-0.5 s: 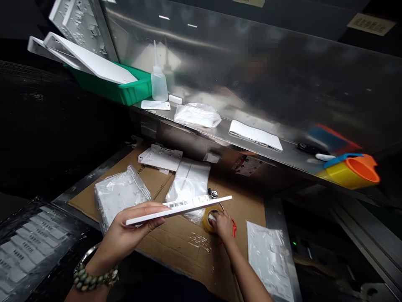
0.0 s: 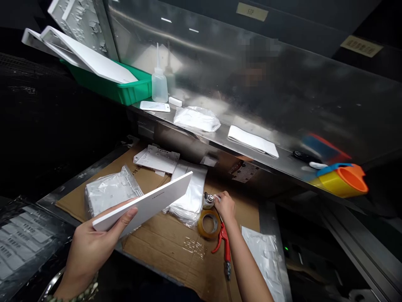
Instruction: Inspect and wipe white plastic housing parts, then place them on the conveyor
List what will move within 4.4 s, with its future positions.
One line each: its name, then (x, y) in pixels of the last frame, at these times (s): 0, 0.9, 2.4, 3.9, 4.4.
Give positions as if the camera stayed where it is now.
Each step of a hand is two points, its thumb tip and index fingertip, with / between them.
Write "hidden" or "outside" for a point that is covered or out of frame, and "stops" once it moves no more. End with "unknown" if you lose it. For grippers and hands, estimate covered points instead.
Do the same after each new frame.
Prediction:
white plastic router housing: (146, 204) (166, 200) (167, 212) (172, 207) (177, 212)
small white wiping cloth: (216, 199) (176, 221) (246, 185) (181, 216) (202, 207)
left hand: (136, 208)/(130, 205) (157, 219)/(165, 208) (152, 224)/(155, 216) (159, 222)/(166, 212) (163, 223)/(167, 215)
right hand: (214, 196)/(216, 196) (176, 216)/(175, 210) (240, 178)/(239, 179) (182, 209)/(178, 209) (203, 210)/(200, 206)

